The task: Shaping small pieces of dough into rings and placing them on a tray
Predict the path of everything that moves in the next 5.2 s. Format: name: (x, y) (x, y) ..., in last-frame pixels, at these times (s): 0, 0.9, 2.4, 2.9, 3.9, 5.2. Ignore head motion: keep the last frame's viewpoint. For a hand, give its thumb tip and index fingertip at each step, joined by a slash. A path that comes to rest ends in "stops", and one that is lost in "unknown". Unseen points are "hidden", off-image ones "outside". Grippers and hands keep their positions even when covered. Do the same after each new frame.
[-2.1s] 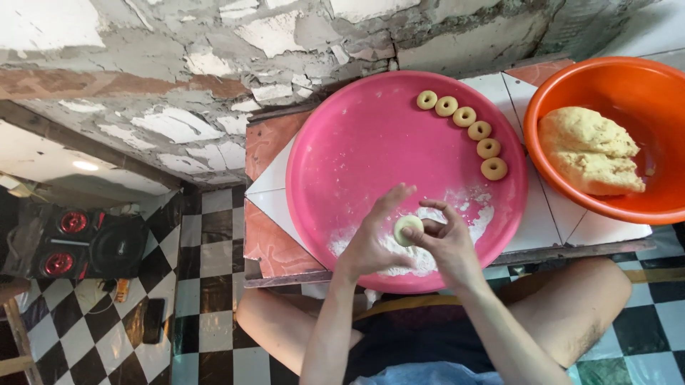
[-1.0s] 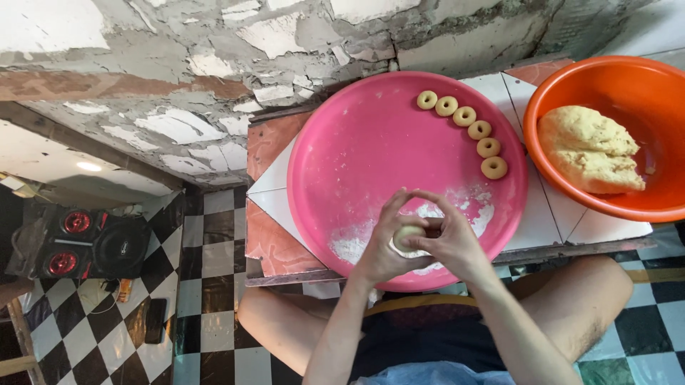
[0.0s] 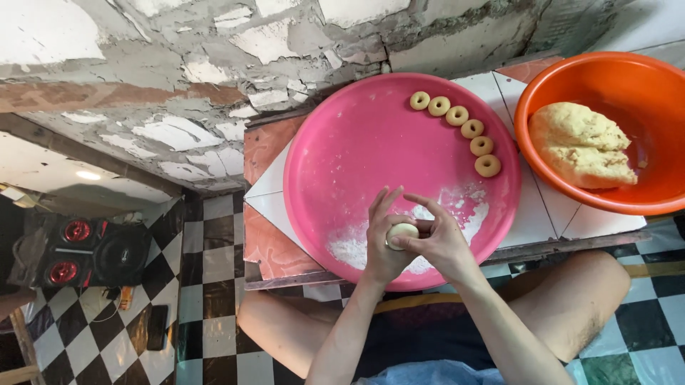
small piece of pale dough: (401, 235) (402, 240) (410, 237) (406, 242) (385, 229) (376, 232)
left hand: (431, 238)/(416, 221) (437, 247)/(421, 223) (442, 241)/(429, 228) (439, 249)/(426, 231) (334, 209)/(374, 181) (335, 209)/(369, 184)
right hand: (393, 243)/(406, 192) (397, 244)/(404, 191) (403, 240)/(399, 201) (402, 244)/(400, 196) (397, 254)/(389, 228) (403, 246)/(400, 224)

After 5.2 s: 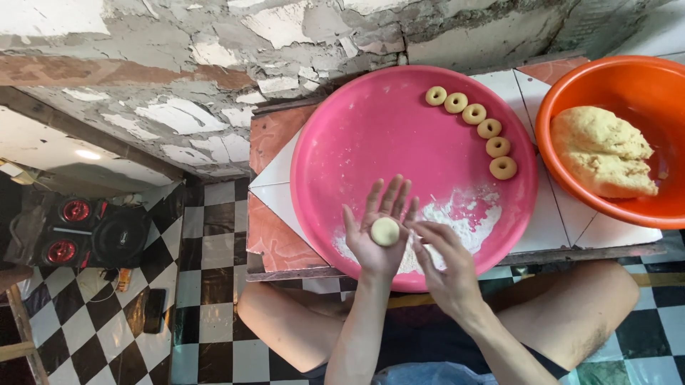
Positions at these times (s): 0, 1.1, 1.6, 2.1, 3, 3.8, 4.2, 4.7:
small piece of pale dough: (384, 231) (414, 237) (393, 240) (390, 245) (388, 247) (390, 247) (392, 248) (395, 255)
left hand: (343, 205)/(379, 182) (443, 249)/(427, 218) (347, 214)/(395, 191) (346, 211)/(395, 190) (344, 218)/(408, 190) (361, 220)/(427, 189) (370, 230)/(433, 190) (390, 233)/(406, 183)
right hand: (412, 247)/(410, 224) (411, 243)/(417, 198) (403, 243)/(398, 218) (404, 267)/(396, 242) (415, 276)/(395, 250) (438, 274)/(394, 247) (430, 294)/(397, 254) (434, 272)/(401, 257)

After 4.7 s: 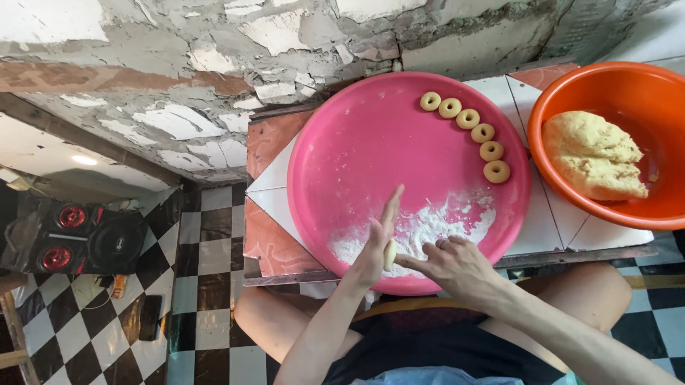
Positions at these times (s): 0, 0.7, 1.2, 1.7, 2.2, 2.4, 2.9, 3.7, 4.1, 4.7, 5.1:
small piece of pale dough: (390, 255) (396, 264) (397, 267) (391, 265) (392, 268) (391, 260) (395, 266) (396, 274) (398, 276) (381, 258) (400, 247)
left hand: (385, 232)/(400, 184) (393, 247)/(404, 189) (400, 307)/(415, 208) (374, 228)/(413, 189) (401, 257)/(414, 204) (374, 237)/(411, 187) (408, 266)/(415, 198) (403, 307)/(414, 215) (399, 309)/(428, 217) (371, 236)/(407, 176) (343, 216)/(398, 179)
right hand: (429, 272)/(396, 257) (433, 300)/(396, 271) (429, 318)/(390, 272) (430, 281)/(398, 265) (426, 327)/(387, 271) (427, 279)/(401, 267) (430, 324)/(387, 271) (422, 310)/(389, 276) (422, 312)/(389, 279) (420, 283)/(385, 258) (412, 281)/(396, 262)

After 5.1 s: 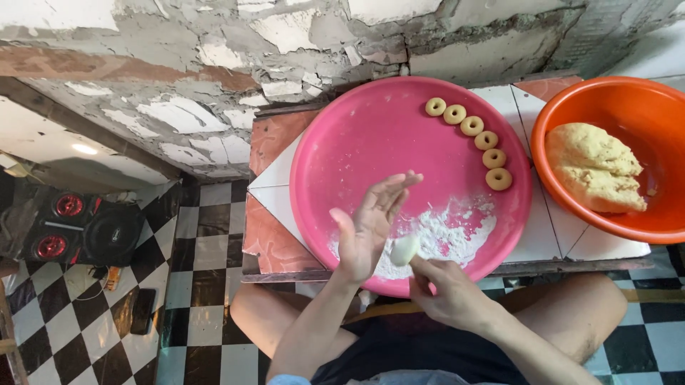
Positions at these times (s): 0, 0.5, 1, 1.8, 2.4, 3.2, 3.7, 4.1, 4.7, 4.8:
small piece of pale dough: (405, 250) (399, 239) (405, 240) (398, 230) (398, 223) (376, 224) (376, 238) (383, 247) (393, 232) (393, 231)
left hand: (353, 217)/(408, 182) (424, 234)/(425, 235) (419, 243)/(427, 239) (420, 229)/(419, 224) (401, 219)/(408, 215) (364, 202)/(373, 214) (347, 204)/(375, 193) (356, 205)/(400, 195) (371, 202)/(418, 213) (385, 205)/(414, 220)
right hand: (417, 285)/(401, 266) (407, 307)/(388, 251) (413, 296)/(394, 249) (415, 274)/(401, 247) (412, 289)/(390, 234) (413, 267)/(420, 272) (390, 267)/(383, 244) (396, 266)/(389, 247) (416, 268)/(398, 239) (419, 263)/(400, 234)

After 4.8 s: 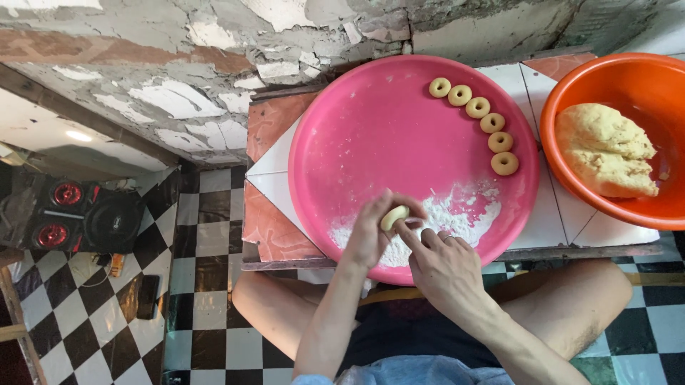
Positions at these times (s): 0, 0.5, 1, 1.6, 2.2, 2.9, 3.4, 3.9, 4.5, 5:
small piece of pale dough: (394, 217) (401, 221) (394, 222) (393, 222) (392, 217) (396, 216) (395, 218) (409, 241) (409, 264) (409, 253)
left hand: (386, 191)/(416, 207) (409, 205)/(414, 212) (389, 210)/(406, 216) (408, 223)/(409, 222) (387, 199)/(409, 211) (402, 207)/(400, 213) (389, 205)/(406, 215) (440, 263)/(426, 211) (446, 277)/(433, 259) (447, 278)/(427, 233)
right hand: (420, 250)/(401, 221) (408, 262)/(392, 229) (409, 291)/(382, 225) (407, 283)/(388, 232) (410, 256)/(393, 224) (407, 263)/(390, 223) (404, 285)/(387, 221) (419, 285)/(400, 252) (431, 289)/(407, 273) (437, 249)/(409, 257)

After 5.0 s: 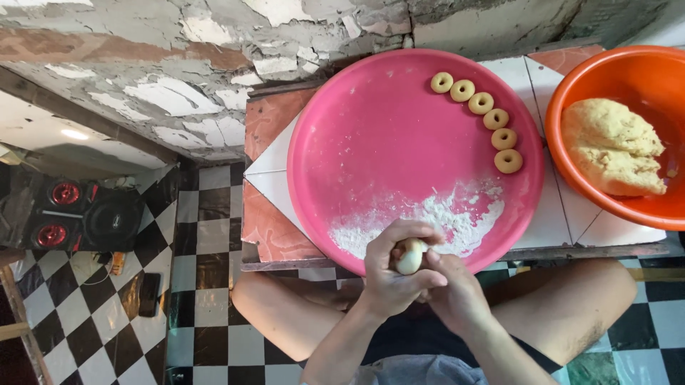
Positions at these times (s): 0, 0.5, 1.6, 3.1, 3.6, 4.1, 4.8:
small piece of pale dough: (410, 256) (412, 265) (383, 234) (406, 276) (416, 271) (428, 267) (430, 267)
left hand: (448, 282)/(428, 236) (452, 296)/(436, 246) (357, 214)/(392, 211) (438, 292)/(435, 269) (439, 298)/(424, 240) (415, 275)/(424, 257) (419, 276)/(419, 263)
right hand: (438, 250)/(410, 259) (430, 261)/(409, 259) (394, 280)/(388, 244) (410, 274)/(415, 276) (422, 307)/(406, 286) (429, 294)/(415, 286) (427, 296)/(415, 284)

